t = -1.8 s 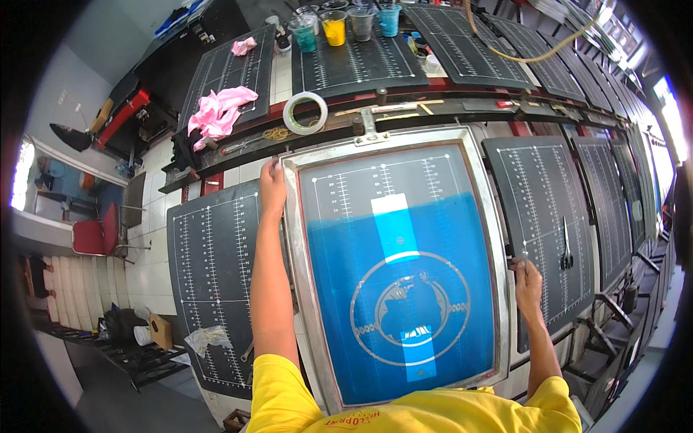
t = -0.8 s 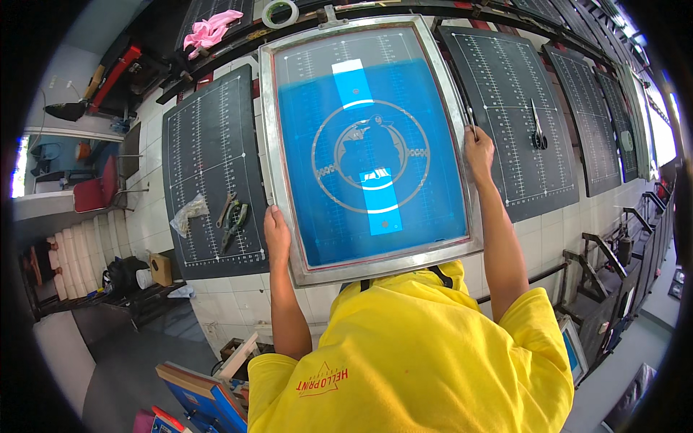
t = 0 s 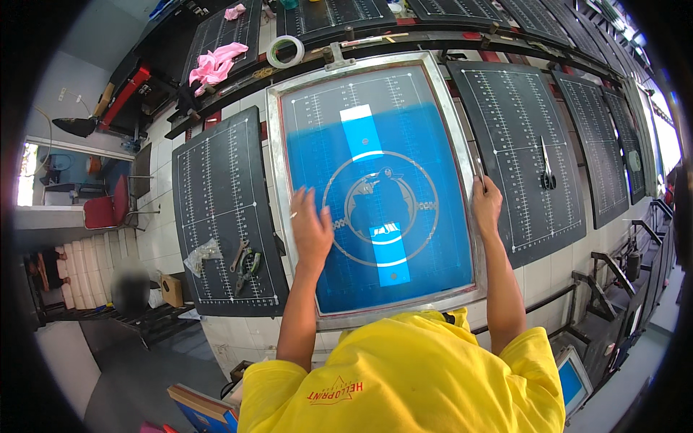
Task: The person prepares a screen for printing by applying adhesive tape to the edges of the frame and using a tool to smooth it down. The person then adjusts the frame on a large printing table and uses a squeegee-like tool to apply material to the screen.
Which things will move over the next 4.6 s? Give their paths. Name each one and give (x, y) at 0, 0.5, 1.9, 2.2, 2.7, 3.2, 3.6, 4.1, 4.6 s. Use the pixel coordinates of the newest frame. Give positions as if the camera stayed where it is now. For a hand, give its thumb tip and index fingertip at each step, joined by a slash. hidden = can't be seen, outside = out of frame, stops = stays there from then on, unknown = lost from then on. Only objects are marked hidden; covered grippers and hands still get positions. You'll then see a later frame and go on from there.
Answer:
small silver wrench: (482, 179) (482, 180) (493, 224) (491, 220) (490, 216) (491, 215) (488, 215) (491, 232) (495, 230)
left hand: (324, 209)/(313, 191) (379, 168)/(373, 145) (294, 275)/(297, 275) (292, 274)/(295, 268) (292, 273)/(297, 270) (290, 272)/(294, 268) (288, 274)/(292, 269) (294, 284)/(298, 281) (290, 282)/(295, 278)
right hand: (479, 178)/(479, 187) (479, 181)/(477, 185) (489, 224)/(488, 230) (488, 220)/(489, 230) (487, 219)/(487, 232) (487, 218)/(486, 224) (487, 220)/(487, 228) (488, 236)/(489, 249) (492, 234)/(491, 247)

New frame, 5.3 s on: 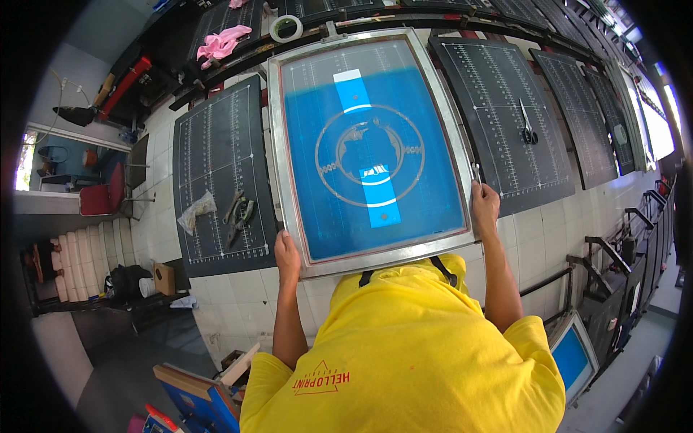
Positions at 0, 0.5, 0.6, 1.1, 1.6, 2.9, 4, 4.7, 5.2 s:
small silver wrench: (479, 181) (479, 184) (477, 181) (483, 183) (480, 183) (479, 182) (479, 184) (479, 165) (473, 108)
left hand: (285, 231)/(289, 231) (286, 232)/(288, 231) (285, 232)/(288, 231) (289, 233)/(293, 234) (284, 232)/(292, 238) (284, 230)/(289, 227) (285, 237)/(285, 236) (283, 217)/(283, 212) (270, 114)/(267, 109)
right hand: (476, 182)/(477, 195) (476, 182)/(477, 197) (476, 182)/(476, 197) (482, 185)/(481, 200) (478, 186)/(479, 199) (477, 182)/(476, 199) (478, 186)/(479, 204) (477, 168)/(476, 178) (471, 112)/(466, 118)

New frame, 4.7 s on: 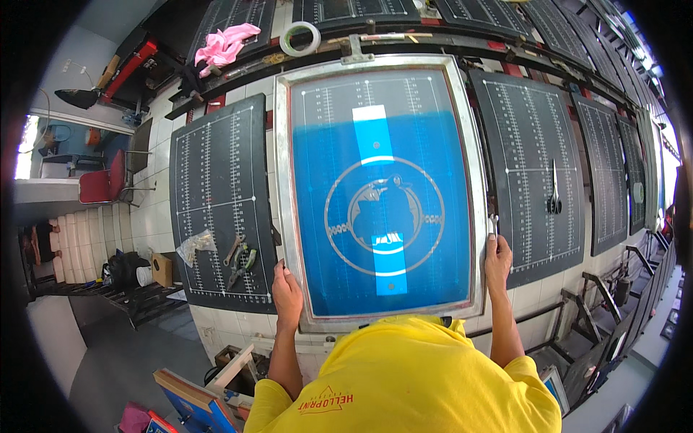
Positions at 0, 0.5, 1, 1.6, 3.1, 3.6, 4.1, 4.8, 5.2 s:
aluminium screen printing frame with blue mesh: (381, 194) (381, 188) (381, 180) (373, 155) (364, 154) stops
small silver wrench: (496, 232) (503, 168) (502, 96) (446, 41) (294, 53) (297, 59) (298, 65) (299, 68) (296, 70)
left hand: (286, 269)/(285, 260) (275, 147)/(271, 138) (275, 77)/(277, 75) (271, 82)/(276, 82) (279, 75)/(285, 79) stops
right hand: (493, 236)/(490, 243) (500, 173)/(494, 176) (492, 101)/(485, 100) (435, 45)/(431, 52) (291, 58)/(297, 66) (306, 57)/(305, 56) (312, 62)/(307, 61) stops

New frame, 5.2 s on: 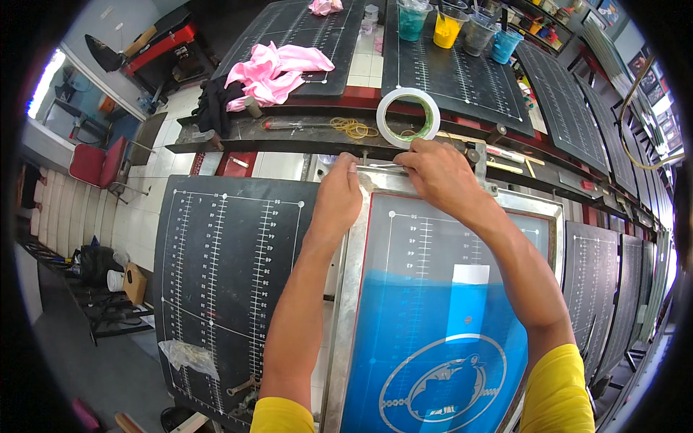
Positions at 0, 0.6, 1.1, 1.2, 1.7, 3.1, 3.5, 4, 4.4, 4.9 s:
small silver wrench: (388, 168) (372, 159) (344, 147) (355, 144) (355, 146) (570, 201) (562, 200) (586, 198) (579, 199) (574, 198)
left hand: (352, 164)/(356, 164) (353, 163)/(357, 162) (353, 162)/(357, 166) (350, 163)/(354, 166) (352, 163)/(357, 165) (341, 163)/(339, 163) (341, 162)/(347, 165) stops
right hand: (415, 167)/(404, 163) (392, 157)/(389, 155) (334, 136)/(347, 133) (346, 136)/(354, 133) (353, 139)/(366, 139) (569, 196)/(566, 198) (561, 203)/(557, 201) (604, 177)/(591, 189) (596, 187)/(586, 192) (590, 185)/(578, 194)

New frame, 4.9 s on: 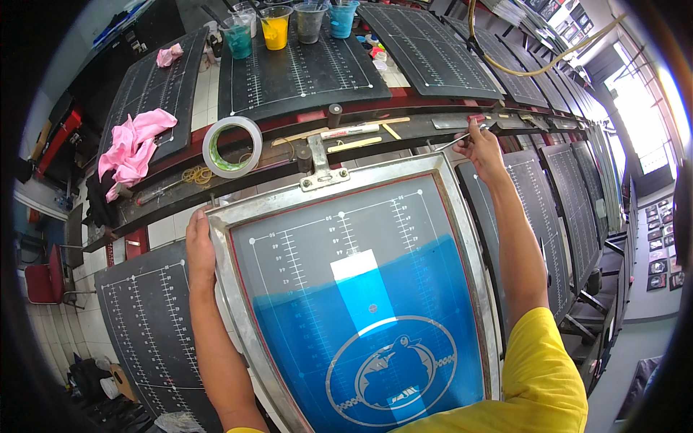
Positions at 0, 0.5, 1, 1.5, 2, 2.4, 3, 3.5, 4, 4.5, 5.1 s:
small silver wrench: (459, 139) (426, 140) (457, 136) (442, 144) (478, 137) (458, 138) (451, 136) (465, 140) (458, 138) (461, 136) (455, 141)
right hand: (473, 119)/(464, 132) (424, 129)/(428, 140) (451, 132)/(449, 145) (437, 148)/(443, 151) (503, 118)/(487, 128) (482, 119)/(466, 126) (456, 112)/(451, 123) (492, 121)/(470, 127) (474, 115)/(460, 127) (482, 116)/(465, 122) (477, 121)/(456, 130)

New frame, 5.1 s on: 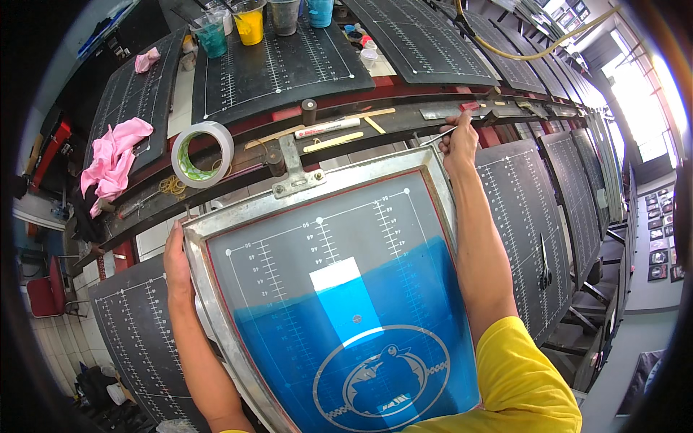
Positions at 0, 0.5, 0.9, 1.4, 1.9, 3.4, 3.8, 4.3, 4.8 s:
small silver wrench: (447, 132) (406, 135) (438, 132) (449, 120) (455, 122) (450, 131) (407, 133) (451, 132) (424, 134)
right hand: (470, 110)/(448, 120) (402, 122)/(410, 125) (433, 126)/(433, 143) (441, 115)/(446, 133) (466, 102)/(454, 113) (467, 113)/(444, 123) (408, 122)/(414, 133) (470, 114)/(448, 122) (427, 116)/(426, 128)

